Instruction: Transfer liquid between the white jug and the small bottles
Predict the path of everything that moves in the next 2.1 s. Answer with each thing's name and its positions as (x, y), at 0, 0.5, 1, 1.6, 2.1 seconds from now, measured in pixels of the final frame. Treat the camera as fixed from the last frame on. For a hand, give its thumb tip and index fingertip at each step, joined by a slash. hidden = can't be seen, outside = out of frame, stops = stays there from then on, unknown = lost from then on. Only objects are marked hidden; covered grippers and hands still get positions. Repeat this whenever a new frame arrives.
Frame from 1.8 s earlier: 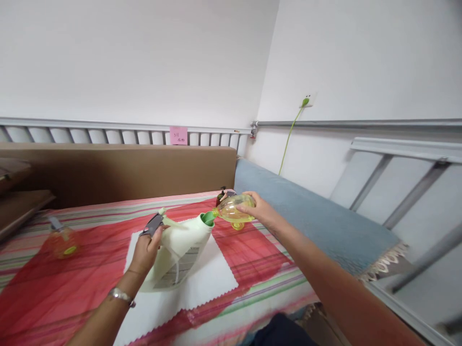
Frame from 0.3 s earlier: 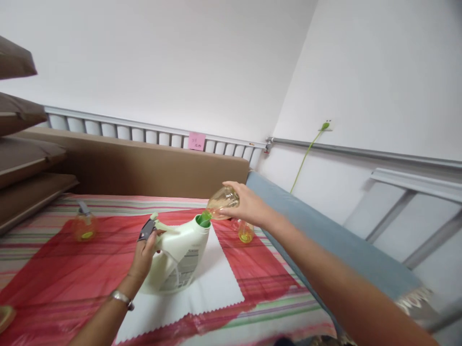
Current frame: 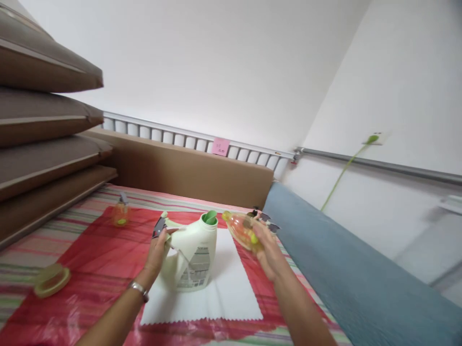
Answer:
smooth clear yellow bottle: (242, 231) (208, 304) (204, 306) (193, 304) (192, 311)
gray and pale green spray head: (160, 226) (130, 231) (146, 238) (169, 253) (172, 258)
left hand: (167, 229)/(178, 231) (136, 234)/(150, 232) (151, 243)/(167, 240) (173, 259)/(187, 264) (181, 264)/(190, 274)
right hand: (255, 225)/(251, 218) (225, 298)/(220, 287) (222, 300)/(215, 290) (212, 298)/(205, 287) (211, 301)/(200, 290)

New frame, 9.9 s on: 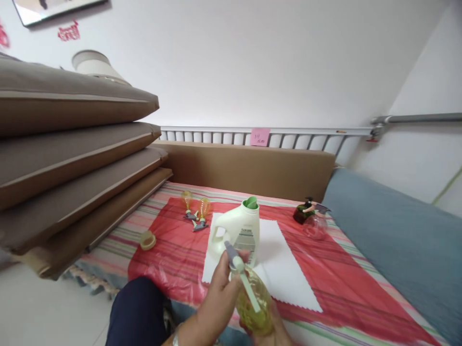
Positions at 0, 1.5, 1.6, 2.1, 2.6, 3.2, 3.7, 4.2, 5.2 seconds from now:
white plastic jug with green spout: (239, 233) (239, 233) (239, 233) (239, 233) (239, 236) (250, 236) (260, 236) (266, 239) (237, 236)
ribbed clear yellow bottle: (254, 303) (243, 293) (247, 295) (286, 263) (290, 209) (314, 210) (337, 215) (336, 207) (274, 247)
gray and pale green spray head: (237, 262) hidden (195, 235) (197, 212) (216, 206) (234, 203) (248, 201) (253, 202) (208, 213)
right hand: (270, 297)/(254, 286) (267, 295)/(240, 281) (270, 295)/(239, 284) (306, 260)/(289, 254) (306, 202)/(299, 201) (329, 200)/(325, 202) (343, 203)/(351, 203) (335, 204)/(344, 190) (290, 245)/(283, 240)

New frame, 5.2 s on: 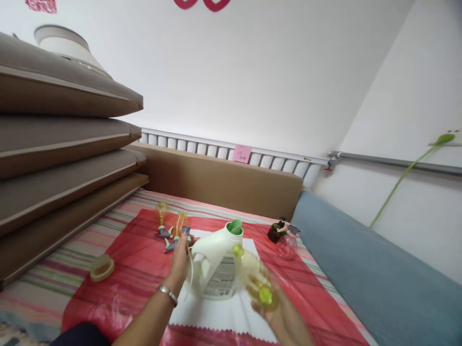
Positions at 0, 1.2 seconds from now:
ribbed clear yellow bottle: (254, 276) (213, 320)
gray and pale green spray head: (186, 234) (191, 258)
left hand: (187, 233)/(193, 238) (191, 264)/(199, 259)
right hand: (271, 275)/(262, 267) (230, 312)/(217, 313)

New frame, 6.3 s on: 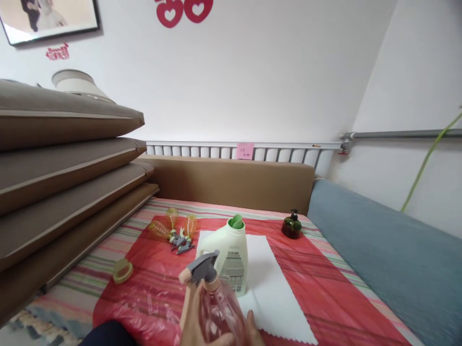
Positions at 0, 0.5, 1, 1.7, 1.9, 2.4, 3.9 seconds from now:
clear pink bottle: (222, 316) (235, 311) (249, 307) (237, 315) (235, 319) (233, 318) hidden
gray and pink spray head: (201, 268) (211, 266) (222, 264) (212, 263) (208, 267) (195, 261) (173, 245)

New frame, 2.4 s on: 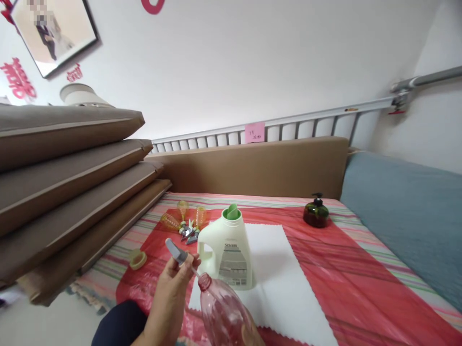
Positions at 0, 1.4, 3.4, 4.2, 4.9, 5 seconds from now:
white plastic jug with green spout: (227, 250) (227, 250) (266, 257) (266, 257) (267, 257) (260, 255)
clear pink bottle: (224, 313) hidden (402, 261) (380, 230) (324, 227) (331, 220)
gray and pink spray head: (179, 254) (172, 237) (238, 221) (241, 222) (241, 224) (233, 223)
left hand: (191, 258)/(191, 254) (178, 239)/(176, 238) (248, 226)/(255, 223) (250, 227)/(257, 222) (249, 230)/(257, 225) (241, 228)/(250, 225)

